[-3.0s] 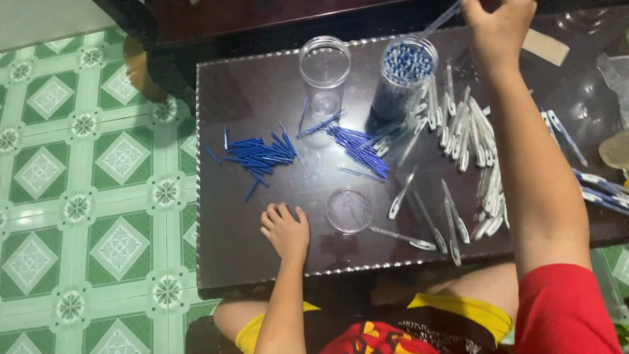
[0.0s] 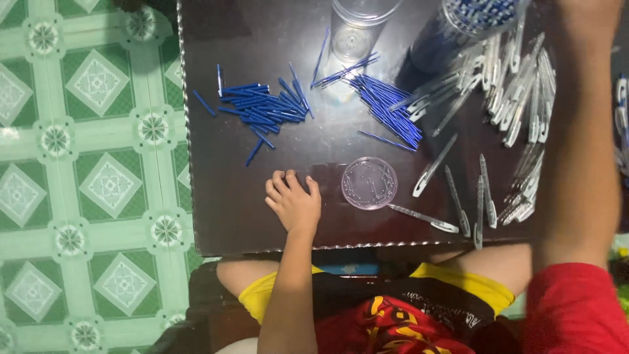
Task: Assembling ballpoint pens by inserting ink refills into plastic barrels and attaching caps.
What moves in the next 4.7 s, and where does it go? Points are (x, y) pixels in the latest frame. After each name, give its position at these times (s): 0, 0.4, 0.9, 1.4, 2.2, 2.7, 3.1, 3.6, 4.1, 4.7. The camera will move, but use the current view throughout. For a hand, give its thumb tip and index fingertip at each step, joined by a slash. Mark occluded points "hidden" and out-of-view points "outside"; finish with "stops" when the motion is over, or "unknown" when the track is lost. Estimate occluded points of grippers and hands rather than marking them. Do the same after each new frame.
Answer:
clear pen barrel with white clip: (457, 201) (457, 201) (450, 194) (451, 175) (455, 167) (454, 164) (473, 170) (491, 205) (481, 230) (457, 209)
clear pen barrel with white clip: (480, 211) (480, 211) (482, 211) (484, 211) (490, 209) (497, 204) stops
left hand: (307, 181)/(292, 176) (305, 176)/(290, 171) (305, 176)/(291, 172) (305, 179)/(292, 175) (305, 182)/(290, 178) (306, 182)/(293, 178) (304, 181)/(291, 178) (358, 186)/(352, 174) (371, 172)/(365, 167) (369, 172)/(366, 170)

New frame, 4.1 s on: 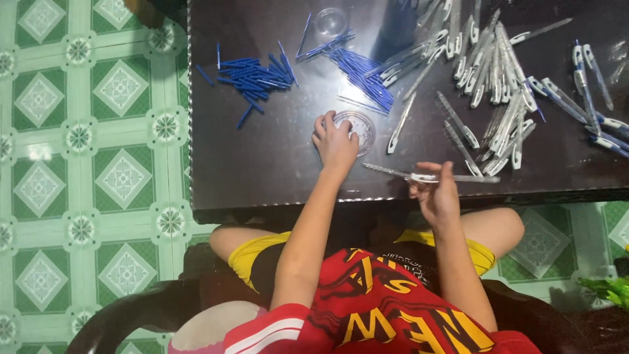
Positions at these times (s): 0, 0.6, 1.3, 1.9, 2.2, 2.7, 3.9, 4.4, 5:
clear pen barrel with white clip: (454, 179) (430, 157) (425, 155) (412, 159) (424, 167) (467, 175) (424, 163) (422, 175) (433, 170)
thin blue ink refill: (363, 105) (363, 105) (363, 105) (363, 105) (363, 105) (363, 105) (311, 129) (310, 145) (322, 141)
left hand: (354, 136)/(349, 131) (350, 132)/(348, 128) (370, 152)/(375, 145) (365, 162)/(372, 156) (377, 169)/(384, 164) (346, 85)/(350, 77) (339, 140)/(337, 137) (339, 151)/(339, 146) (348, 149)/(345, 142)
right hand: (453, 162)/(422, 162) (401, 144)/(395, 143) (396, 144)/(387, 144) (387, 147)/(377, 154) (389, 159)/(383, 154) (433, 163)/(429, 156) (374, 143)/(373, 143) (369, 152)/(368, 152) (383, 148)/(380, 148)

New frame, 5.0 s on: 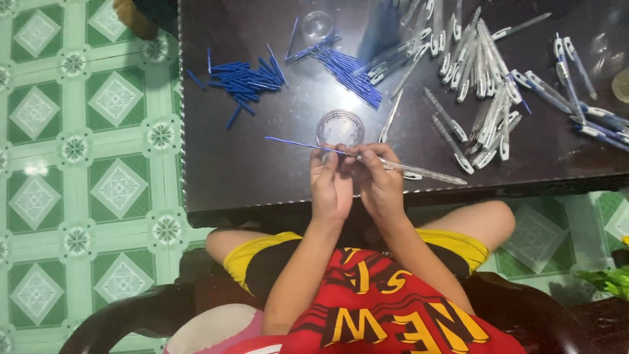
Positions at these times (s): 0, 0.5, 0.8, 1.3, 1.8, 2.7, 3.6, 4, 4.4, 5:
clear pen barrel with white clip: (413, 169) (423, 168) (423, 164) (406, 162) (405, 165) (410, 165) (414, 174) (437, 188) (442, 193) (440, 185)
thin blue ink refill: (307, 146) (316, 143) (313, 147) (317, 165) (321, 186) (345, 167) (339, 175) (349, 180) (355, 174) (373, 175)
short blue plastic tube: (234, 117) (234, 117) (234, 117) (234, 117) (234, 117) (234, 117) (274, 156) (298, 161) (309, 163) (332, 170)
left hand: (333, 152)/(330, 145) (340, 148)/(336, 146) (343, 149)/(337, 147) (346, 159)/(341, 160) (347, 174)/(351, 175) (329, 161)/(333, 144) (275, 159)/(275, 157) (297, 167)/(302, 157) (311, 167)/(313, 158) (322, 167)/(328, 152)
right hand: (366, 150)/(363, 150) (376, 149)/(374, 149) (373, 146)/(371, 147) (377, 147)/(364, 151) (391, 149)/(360, 157) (394, 146)/(376, 156) (394, 156)/(371, 166) (412, 167)/(388, 177) (418, 169)/(393, 176) (421, 162)/(395, 169)

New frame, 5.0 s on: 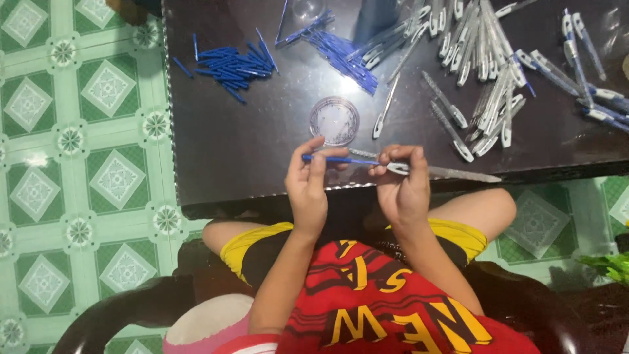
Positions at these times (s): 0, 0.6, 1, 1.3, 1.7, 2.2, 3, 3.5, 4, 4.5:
clear pen barrel with white clip: (442, 172) (430, 176) (420, 194) (423, 199) (429, 198) (430, 199) (420, 202) (426, 209) (434, 200) (432, 198)
thin blue ink refill: (371, 163) (418, 175) (436, 195) (441, 201) (450, 200) (451, 200) (438, 200) (443, 206) (450, 197) (449, 195)
short blue plastic tube: (328, 159) (361, 174) (353, 183) (361, 184) (370, 184) (370, 185) (347, 197) (344, 203) hidden hidden
left hand: (318, 156)/(324, 140) (351, 176)/(343, 160) (340, 181)/(338, 172) (350, 182)/(350, 172) (355, 185)/(357, 173) (354, 191)/(360, 180) (337, 205)/(340, 197) (341, 214)/(346, 205) (347, 218)/(355, 210) (346, 205)/(356, 201)
right hand: (422, 148)/(395, 156) (408, 155)/(388, 168) (418, 169)/(371, 177) (416, 172)/(375, 178) (439, 171)/(382, 184) (442, 171)/(379, 188) (421, 175)/(360, 195) (425, 181)/(359, 207) (432, 176)/(366, 207) (430, 175)/(364, 200)

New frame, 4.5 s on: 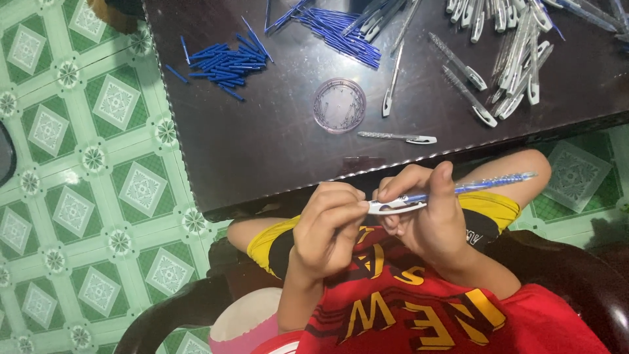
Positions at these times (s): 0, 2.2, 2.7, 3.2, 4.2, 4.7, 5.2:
clear pen barrel with white clip: (452, 192) hidden hidden outside hidden hidden hidden
left hand: (359, 211)/(370, 205) (298, 122)/(283, 120) (298, 125)/(284, 121) stops

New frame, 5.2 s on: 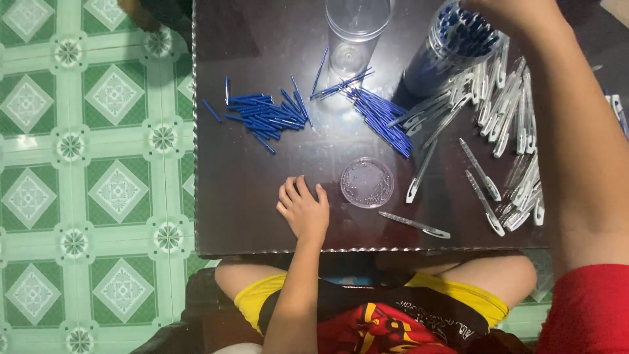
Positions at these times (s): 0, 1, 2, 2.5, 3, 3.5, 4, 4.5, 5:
clear pen barrel with white clip: (486, 204) hidden (458, 206) (405, 229) (408, 238) (403, 256) (404, 248) (393, 247) (433, 260)
clear jar of blue pens: (433, 77) (441, 123) stops
left hand: (317, 186)/(301, 178) (314, 185)/(299, 177) (352, 188)/(345, 179) (356, 180)/(356, 177) (381, 215)/(388, 213) (387, 233)/(395, 224) (385, 232)/(393, 222) (380, 231)/(382, 214) (367, 120)/(372, 117)

